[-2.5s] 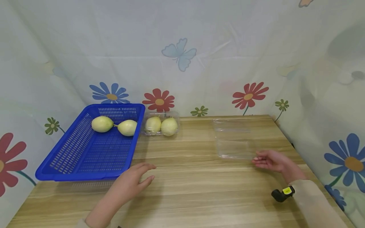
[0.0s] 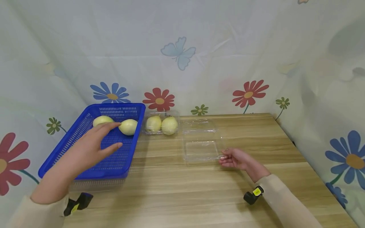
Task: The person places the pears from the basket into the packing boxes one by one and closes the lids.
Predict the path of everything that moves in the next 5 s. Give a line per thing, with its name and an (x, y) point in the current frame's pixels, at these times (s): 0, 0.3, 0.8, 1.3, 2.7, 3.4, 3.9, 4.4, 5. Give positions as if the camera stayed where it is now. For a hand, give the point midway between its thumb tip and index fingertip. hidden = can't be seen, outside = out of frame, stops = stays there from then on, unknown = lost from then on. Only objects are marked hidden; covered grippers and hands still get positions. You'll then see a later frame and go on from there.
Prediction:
yellow pear: (103, 123) (103, 123) (103, 123) (104, 124) (105, 126) (105, 127) (106, 126) (106, 107) (110, 105)
left hand: (120, 134) (107, 119) (107, 114) (104, 119) (106, 127) (104, 128) (106, 125) (106, 107) (110, 105)

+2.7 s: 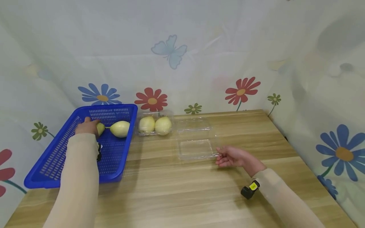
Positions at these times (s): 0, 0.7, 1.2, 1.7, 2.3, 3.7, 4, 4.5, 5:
yellow pear: (96, 129) (96, 130) (97, 129) (95, 109) (99, 107) (131, 123) (141, 123) (157, 127) (178, 133)
left hand: (97, 129) (95, 131) (96, 128) (95, 109) (100, 107) (133, 121) (142, 122) (157, 125) (178, 131)

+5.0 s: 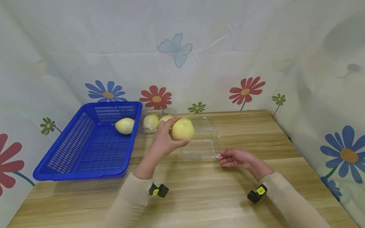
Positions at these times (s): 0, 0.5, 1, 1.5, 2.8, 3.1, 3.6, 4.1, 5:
yellow pear: (182, 130) (200, 133) (206, 136) (209, 142) (210, 146) stops
left hand: (182, 129) (199, 131) (204, 133) (207, 139) (207, 145) (205, 142) (196, 128) (163, 109) (119, 104)

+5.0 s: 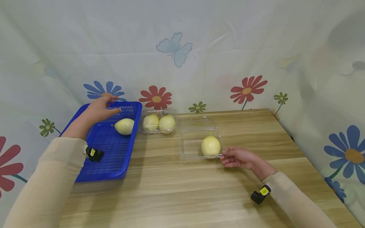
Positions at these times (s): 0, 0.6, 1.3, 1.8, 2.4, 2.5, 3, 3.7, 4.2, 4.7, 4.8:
yellow pear: (125, 127) (125, 127) (126, 127) (126, 127) (124, 127) (123, 126) (121, 121) (112, 111) (109, 107) (113, 105) (114, 105)
left hand: (118, 105) (125, 116) (129, 124) (130, 125) (126, 127) (126, 127) (122, 121) (111, 108) (108, 102) (110, 99) (110, 99)

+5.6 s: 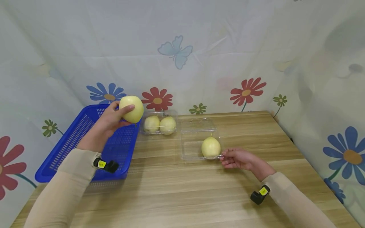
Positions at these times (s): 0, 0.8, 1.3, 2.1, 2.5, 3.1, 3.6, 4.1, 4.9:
yellow pear: (131, 109) (158, 116) (174, 123) (190, 134) (194, 138) (194, 142) (193, 143) stops
left hand: (129, 104) (154, 110) (171, 118) (187, 129) (191, 134) (193, 138) (192, 140) (189, 140) (186, 138)

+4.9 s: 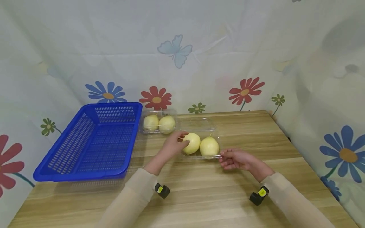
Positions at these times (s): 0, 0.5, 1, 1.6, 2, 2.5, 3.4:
left hand: (185, 137) (169, 147) (171, 151) (177, 152) stops
right hand: (216, 154) (222, 148) (220, 130) (218, 127) (209, 127) stops

